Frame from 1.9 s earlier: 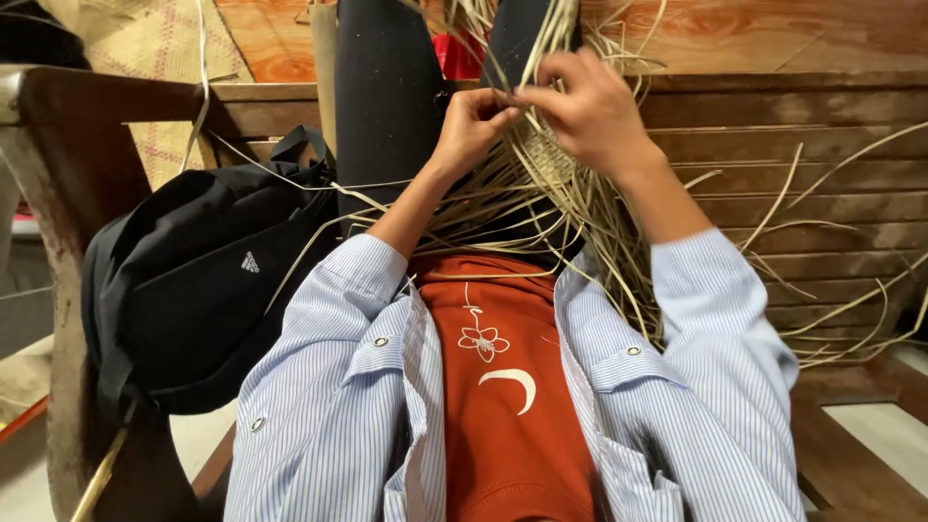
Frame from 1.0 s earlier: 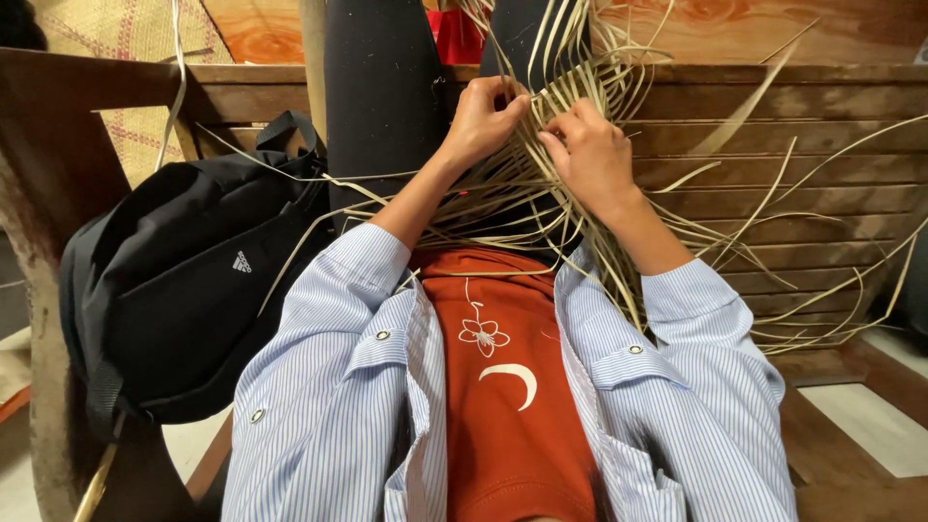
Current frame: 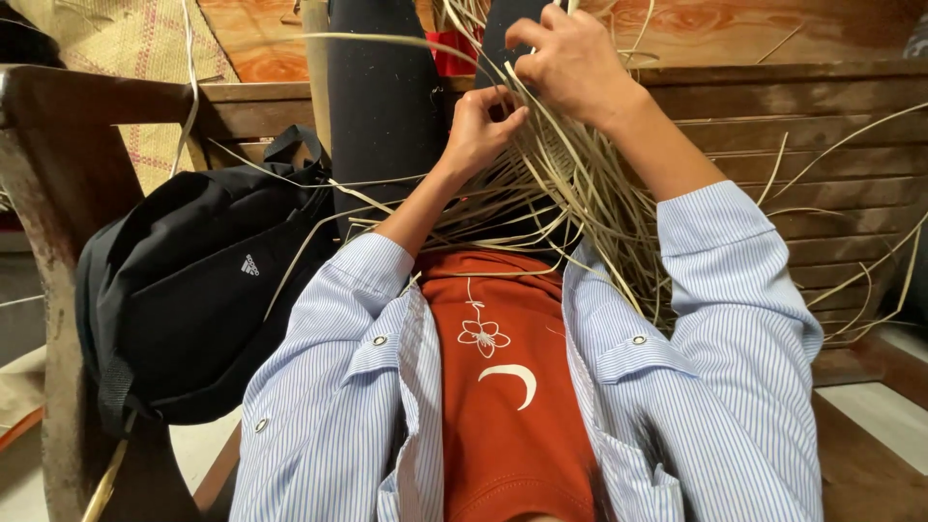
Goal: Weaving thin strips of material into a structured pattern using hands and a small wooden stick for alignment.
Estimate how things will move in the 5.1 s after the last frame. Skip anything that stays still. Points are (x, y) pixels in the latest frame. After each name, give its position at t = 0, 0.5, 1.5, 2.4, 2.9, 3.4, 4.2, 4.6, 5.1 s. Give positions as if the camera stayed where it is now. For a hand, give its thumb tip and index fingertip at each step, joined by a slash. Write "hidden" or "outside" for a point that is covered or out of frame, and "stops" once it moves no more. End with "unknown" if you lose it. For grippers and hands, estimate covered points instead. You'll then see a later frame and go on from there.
left hand: (527, 108)/(517, 121) (519, 103)/(501, 122) (533, 102)/(525, 120) (543, 104)/(521, 128) (525, 104)/(510, 117) (549, 92)/(525, 86) outside outside (533, 81)/(513, 39)
right hand: (525, 63)/(532, 73) (544, 77)/(554, 89) (536, 122)/(542, 134) (499, 78)/(500, 105) (486, 46)/(462, 65) (510, 124)/(565, 75) (496, 138)/(560, 87) (496, 124)/(558, 75) (503, 138)/(557, 81)

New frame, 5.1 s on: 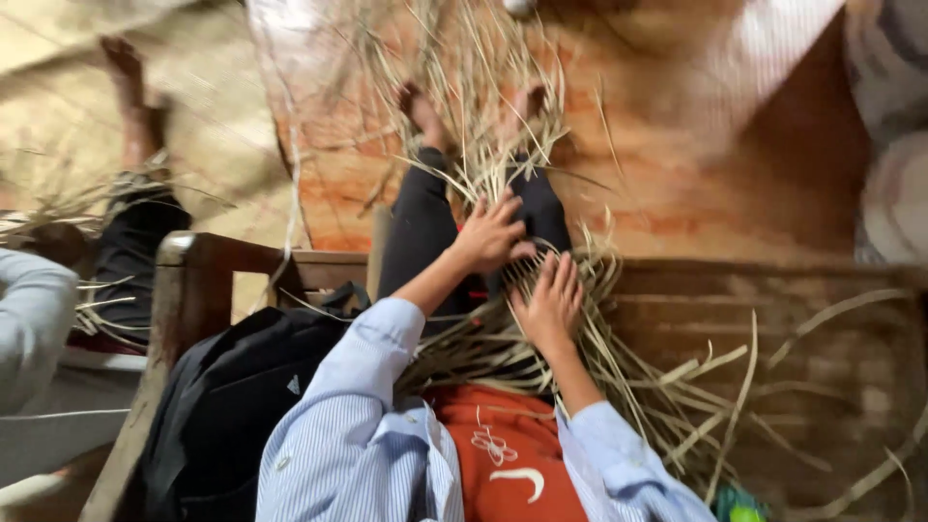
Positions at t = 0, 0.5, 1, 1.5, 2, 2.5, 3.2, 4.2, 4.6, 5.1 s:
partly woven straw mat: (548, 297) (543, 306) (540, 308) (532, 310) (534, 311) (534, 311) (542, 305) (536, 281) (535, 279) (525, 278)
left hand: (534, 256)/(519, 229) (443, 203)/(455, 188) (392, 205)/(383, 191) (373, 213)/(368, 202) (388, 212)/(395, 202) (400, 222)/(394, 206) (537, 266)/(544, 213) (506, 229)/(483, 238) stops
right hand: (511, 294)/(552, 256) (505, 295)/(548, 257) (501, 295)/(542, 255) (487, 300)/(527, 255) (487, 296)/(526, 256) (490, 297)/(529, 255) (506, 294)/(554, 251) (587, 249)/(578, 258) (576, 249)/(578, 250) (573, 235)/(581, 233)

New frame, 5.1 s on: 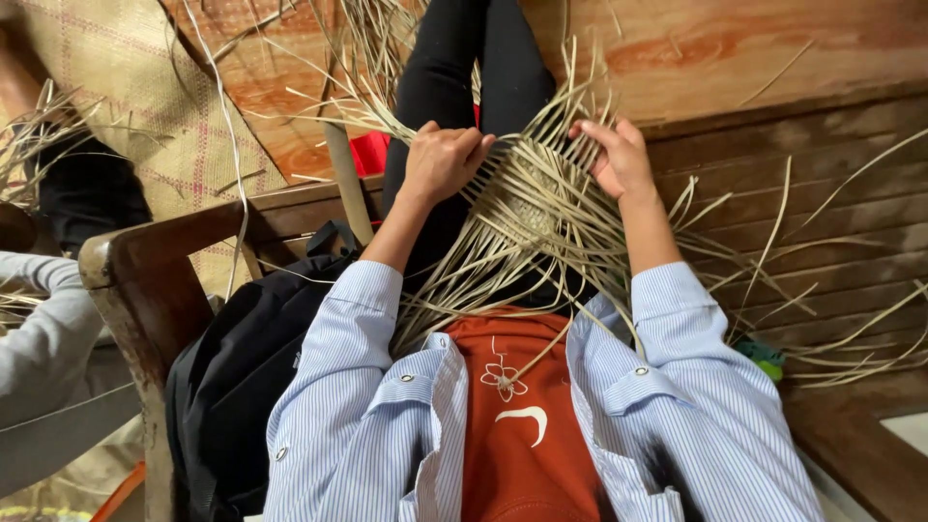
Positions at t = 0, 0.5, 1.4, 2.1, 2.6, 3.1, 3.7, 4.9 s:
partly woven straw mat: (528, 196) (524, 200) (524, 197) (524, 197) (514, 210) (516, 217) (510, 219) (516, 214)
left hand: (489, 141)/(471, 153) (488, 142)/(463, 161) (487, 142)/(463, 161) (486, 141)/(464, 157) (454, 197)/(434, 184) (481, 207)/(457, 175) (476, 208)/(456, 173) (480, 233)/(484, 201)
right hand: (583, 123)/(593, 116) (592, 133)/(585, 125) (577, 129)/(595, 109) (546, 120)/(581, 93) (501, 141)/(511, 138) (495, 161)/(481, 150) (481, 176)/(455, 152) (500, 254)/(496, 174)

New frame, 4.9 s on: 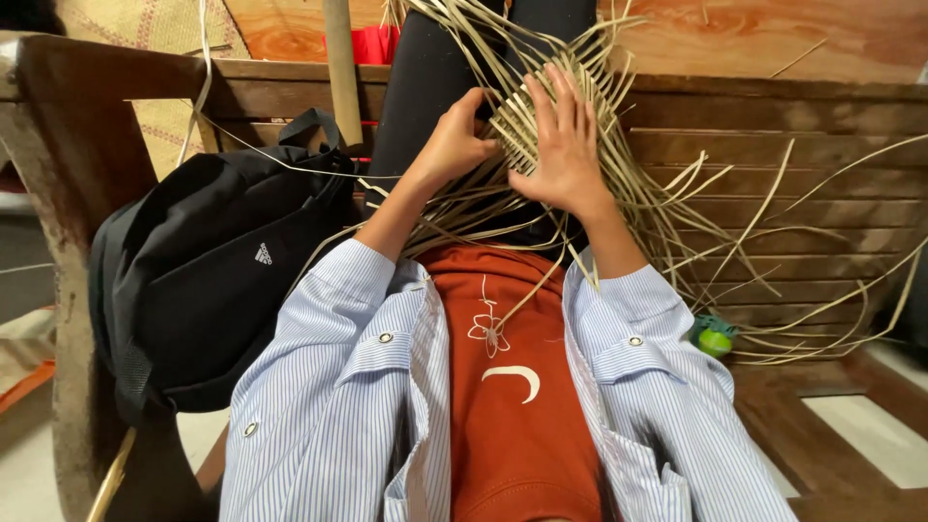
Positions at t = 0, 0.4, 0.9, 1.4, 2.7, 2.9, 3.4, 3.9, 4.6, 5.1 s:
partly woven straw mat: (539, 128) (545, 131) (550, 126) (554, 125) (599, 130) (598, 130) (588, 123) (578, 123) (582, 120) (579, 127)
left hand: (495, 143)/(506, 106) (504, 149)/(505, 104) (497, 133)/(506, 110) (500, 130)/(507, 108) (527, 165)/(548, 148) (526, 153)/(582, 111) (554, 195)/(541, 165) (546, 198)/(532, 191) (533, 214)/(505, 142) (506, 145)/(500, 109)
right hand: (511, 172)/(529, 74) (517, 163)/(533, 76) (519, 160)/(537, 77) (510, 169)/(534, 78) (564, 194)/(636, 125) (557, 183)/(631, 131) (635, 143)/(636, 131) (617, 125)/(621, 120) (644, 143)/(629, 120) (557, 191)/(604, 120)

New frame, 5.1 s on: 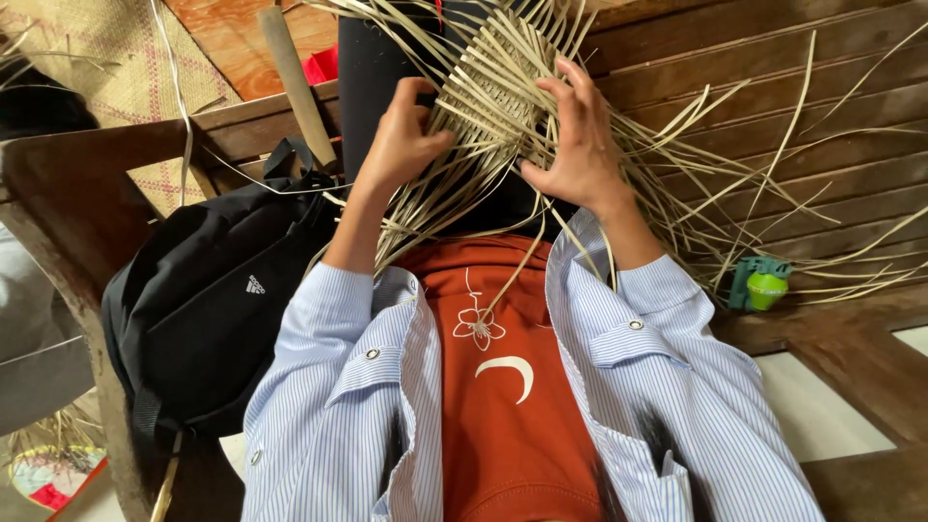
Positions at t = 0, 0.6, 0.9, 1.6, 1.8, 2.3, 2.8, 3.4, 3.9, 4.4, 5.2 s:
left hand: (451, 131)/(437, 96) (476, 127)/(452, 81) (475, 125)/(455, 79) (477, 118)/(457, 84) (476, 117)/(458, 83) (451, 45)/(454, 43) (448, 19)/outside (408, 31)/(415, 18) (364, 51)/(388, 61) outside outside
right hand: (518, 164)/(542, 78) (508, 171)/(520, 76) (511, 156)/(522, 76) (495, 158)/(516, 75) (492, 162)/(510, 84) (487, 173)/(503, 96) (518, 172)/(542, 74) (857, 97)/(845, 97) (647, 94)/(622, 83) (832, 247)/(850, 248) (862, 295)/(875, 300)

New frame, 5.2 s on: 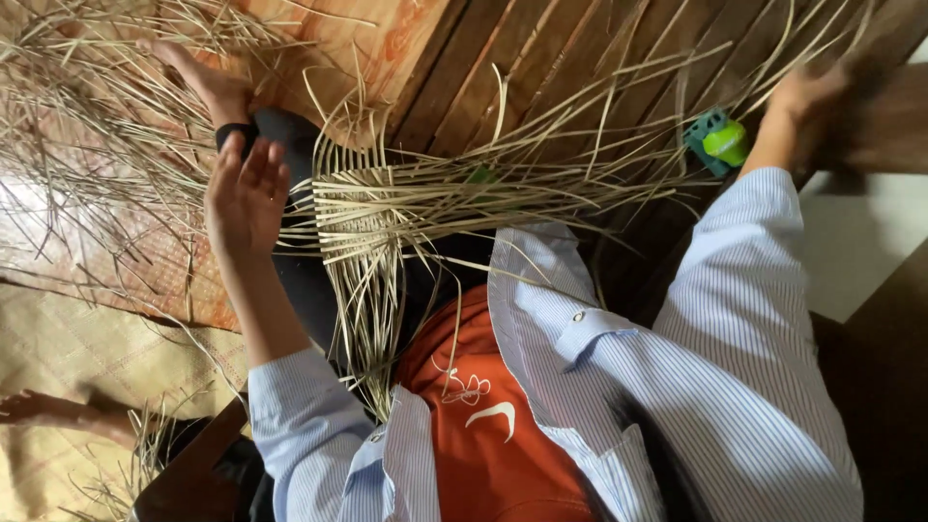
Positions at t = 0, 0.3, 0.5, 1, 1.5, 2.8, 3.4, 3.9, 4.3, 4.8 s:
flat wooden stick: (269, 321) (269, 321) (269, 321) (269, 321) (269, 321) hidden (228, 309) (218, 273) (213, 211) (132, 266)
single long straw strip: (856, 43) (631, 97) (373, 158) (231, 150) (321, 119) (190, 254) (242, 220) (231, 214) (249, 205) (236, 207)
left hand: (234, 158)/(236, 140) (317, 173)/(320, 154) (291, 179)/(304, 182) (35, 275)/(52, 283) (54, 300)/(49, 304) (128, 273)/(141, 267) (263, 314)/(238, 316) (226, 283)/(213, 271) (245, 234)/(218, 220) (168, 289)/(166, 257)
right hand: (826, 56)/(844, 46) (540, 84)/(537, 61) (315, 178)/(305, 172) outside outside (218, 260)/(227, 253) (236, 227)/(230, 225) (238, 206)/(239, 211) (249, 235)/(262, 235) (273, 169)/(280, 179)

